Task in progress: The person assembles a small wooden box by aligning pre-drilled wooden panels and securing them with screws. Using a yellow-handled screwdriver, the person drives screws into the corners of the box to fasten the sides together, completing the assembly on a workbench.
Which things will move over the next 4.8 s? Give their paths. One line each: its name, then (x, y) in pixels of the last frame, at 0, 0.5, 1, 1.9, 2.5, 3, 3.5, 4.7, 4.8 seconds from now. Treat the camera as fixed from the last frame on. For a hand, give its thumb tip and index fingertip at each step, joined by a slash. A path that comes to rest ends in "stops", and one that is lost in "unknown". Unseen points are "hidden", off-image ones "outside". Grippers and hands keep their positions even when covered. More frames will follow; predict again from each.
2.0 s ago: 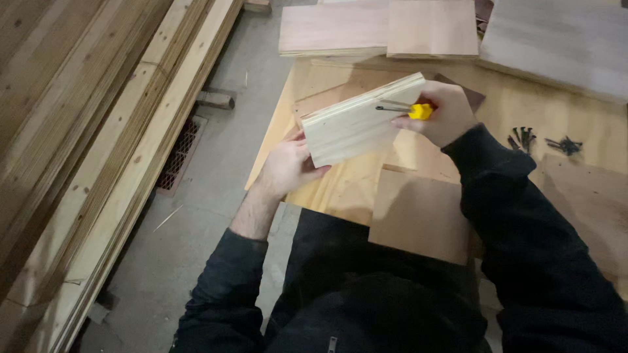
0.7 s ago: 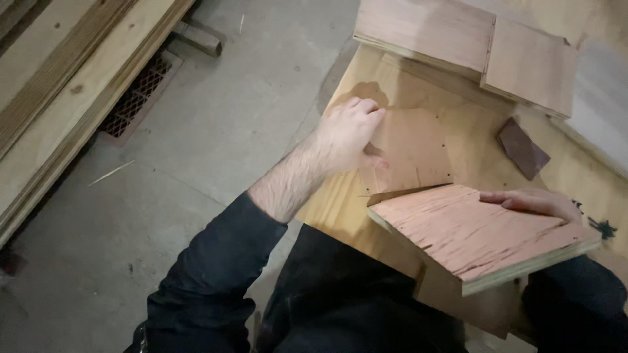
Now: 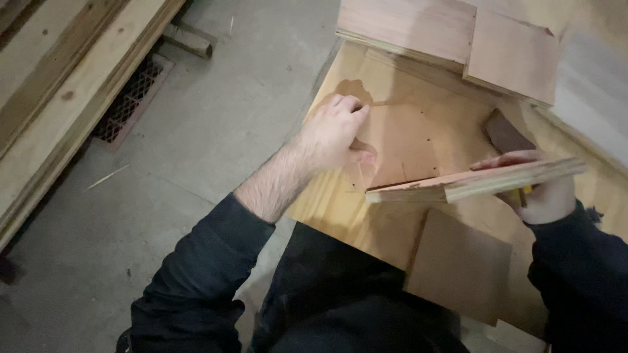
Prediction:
thick plywood panel with one reddish face: (471, 182) (475, 258) (490, 291) (498, 294) (483, 266) (482, 257) (490, 264) (517, 331) (514, 326)
thin pre-drilled plywood panel: (394, 147) (416, 155) (534, 178) (583, 201) (504, 171) (447, 142) (453, 145) (555, 229) (510, 211)
yellow-handled screwdriver: (524, 193) (510, 319) hidden hidden (509, 326) (510, 319) (507, 333) hidden hidden
left hand: (373, 162)/(364, 112) (388, 171)/(373, 127) (467, 161)/(484, 129) (504, 173)/(521, 133) (446, 141)/(456, 116) (399, 116)/(396, 96) (404, 118)/(400, 95) (428, 168)/(408, 134) (413, 162)/(386, 124)
right hand: (496, 196)/(500, 165) (529, 270)/(517, 229) (552, 294)/(549, 282) (556, 298)/(555, 287) (531, 277)/(538, 242) (556, 282)/(532, 222) (543, 273)/(539, 241) (578, 340)/(583, 332) (574, 332)/(576, 328)

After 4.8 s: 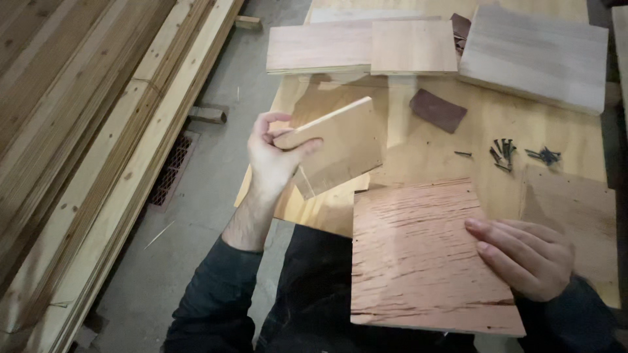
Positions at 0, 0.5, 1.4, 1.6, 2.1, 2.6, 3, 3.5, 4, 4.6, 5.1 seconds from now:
thick plywood panel with one reddish face: (430, 257) (431, 252) (384, 129) (368, 125) (312, 107) (312, 99) (324, 97) (326, 92) (314, 92) (302, 89) (296, 94)
thin pre-drilled plywood panel: (332, 146) (322, 156) (351, 177) stops
yellow-handled screwdriver: hidden hidden (455, 122) (437, 115) (410, 197) (390, 200) (389, 197) (387, 190) (385, 183) (378, 179) (375, 178)
black screw: hidden hidden (345, 190) (340, 189) (326, 178) (333, 172) (337, 168) (340, 162) (335, 159) (328, 155) (324, 159)
left hand: (320, 144)/(290, 121) (305, 145)/(288, 134) (361, 154)/(347, 122) (341, 143)/(330, 126) (302, 139)/(282, 132) (303, 144)/(280, 140) (320, 153)/(296, 149) (325, 138)/(295, 129) (312, 143)/(290, 140) (303, 143)/(283, 156) (298, 145)/(276, 155)
right hand: (483, 250)/(478, 245) (486, 253)/(488, 251) (421, 144)/(430, 119) (410, 130)/(415, 114) (416, 218)/(414, 183) (394, 217)/(393, 196) (391, 208)/(394, 199) (390, 206)/(395, 188) (395, 177)/(402, 197) (387, 178)/(402, 196) (378, 193)/(394, 175)

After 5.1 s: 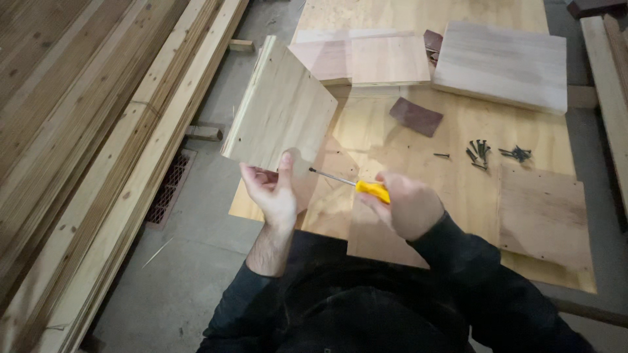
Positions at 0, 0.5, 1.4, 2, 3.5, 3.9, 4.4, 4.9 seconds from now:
thick plywood panel with one reddish face: (282, 110) (279, 114) (289, 123) (281, 108) (278, 103) (275, 105) (285, 97) (320, 73)
yellow-handled screwdriver: (360, 185) (357, 191) (355, 200) (354, 189) (349, 192) (353, 190) (366, 186) (392, 179)
black screw: (311, 169) (308, 169) (307, 181) (302, 167) (300, 166) (298, 166) (311, 161) (341, 145)
left hand: (285, 157)/(265, 167) (282, 154)/(253, 150) (287, 157)/(261, 159) (287, 149)/(260, 149) (285, 147)/(258, 155) (282, 155)/(255, 156) (288, 154)/(265, 156) (320, 129)/(293, 128)
right hand: (363, 199)/(378, 182) (357, 206)/(367, 186) (356, 212)/(366, 197) (357, 199)/(358, 190) (355, 206)/(353, 196) (372, 187)/(364, 204) (378, 197)/(382, 179) (395, 194)/(409, 176)

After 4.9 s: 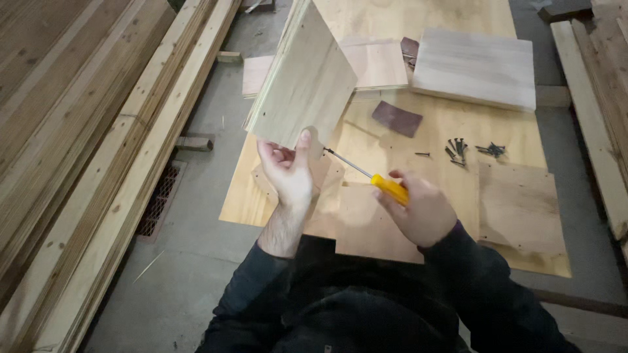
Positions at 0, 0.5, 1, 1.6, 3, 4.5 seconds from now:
thick plywood panel with one reddish face: (302, 80) (297, 81) (301, 83) (309, 94) (251, 139) (386, 147)
yellow-handled screwdriver: (377, 179) (375, 177) (373, 178) (365, 149) (389, 118) (503, 150)
black screw: (326, 149) (322, 147) (321, 151) (345, 158) hidden hidden
left hand: (305, 134)/(279, 133) (298, 138)/(276, 137) (299, 131)/(275, 133) (309, 146)/(283, 145) (240, 164)/(224, 168) (381, 159)/(381, 159)
right hand: (380, 194)/(393, 177) (378, 191)/(388, 173) (386, 188)/(381, 175) (354, 153)/(362, 161) (389, 130)/(395, 125) (472, 150)/(477, 159)

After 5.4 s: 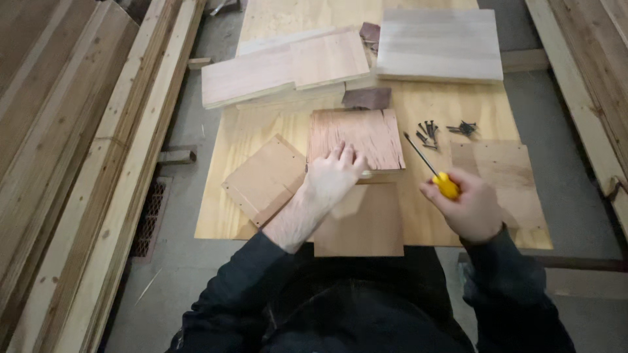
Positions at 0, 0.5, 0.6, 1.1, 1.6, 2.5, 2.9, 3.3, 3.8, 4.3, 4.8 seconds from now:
thick plywood panel with one reddish face: (355, 140) (359, 141) (360, 139) (308, 95) (338, 121) (357, 144) (357, 144) (356, 146) (354, 144) (319, 145) (320, 145)
thin pre-drilled plywood panel: (266, 179) (266, 179) (266, 179) (266, 179) (266, 179) (266, 179) (239, 195) (222, 201) (223, 214) (181, 189) (221, 146)
yellow-handled screwdriver: (441, 178) (418, 145) (420, 142) (438, 141) (419, 139) (423, 122) (422, 122) (419, 122) (417, 122) (373, 113) (366, 122)
left hand: (355, 156)/(357, 154) (354, 166)/(350, 152) (352, 159)/(352, 152) (278, 116)/(272, 121) (326, 155)/(327, 142) (296, 209)/(256, 147) (293, 207)/(256, 146) (279, 207)/(231, 153) (242, 179)/(230, 164) (211, 151)/(207, 150) (249, 118)/(239, 118)
right hand: (424, 188)/(432, 185) (403, 152)/(414, 149) (406, 149)/(417, 145) (420, 144)/(429, 146) (418, 116)/(410, 127) (401, 137)/(409, 129) (400, 137)/(408, 129) (400, 136)/(406, 129) (397, 136)/(405, 131) (361, 130)/(366, 121) (356, 138)/(368, 123)

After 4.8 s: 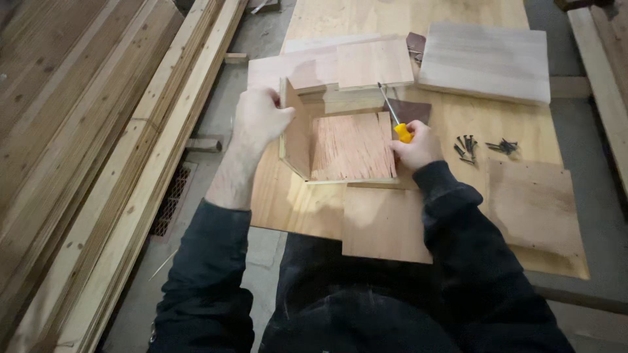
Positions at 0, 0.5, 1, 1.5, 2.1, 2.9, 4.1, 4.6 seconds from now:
thick plywood panel with one reddish face: (352, 147) (351, 148) (344, 159) (344, 159) (344, 159) (352, 164) stops
thin pre-drilled plywood panel: (295, 130) (303, 125) (296, 128) (270, 133) (249, 140) (248, 147) (241, 151) (239, 151)
yellow-handled screwdriver: (401, 129) (408, 126) (408, 121) (314, 109) (307, 112) (309, 108) (307, 111) (304, 112)
left hand: (291, 112)/(281, 111) (301, 105)/(291, 103) (311, 99)/(296, 110) (315, 96)/(309, 114) (324, 191)/(306, 160) (325, 185)/(315, 166) stops
right hand: (389, 144)/(402, 131) (396, 136)/(408, 128) (391, 130)/(406, 121) (299, 122)/(316, 122) (300, 124)/(315, 124) (301, 118)/(318, 114) stops

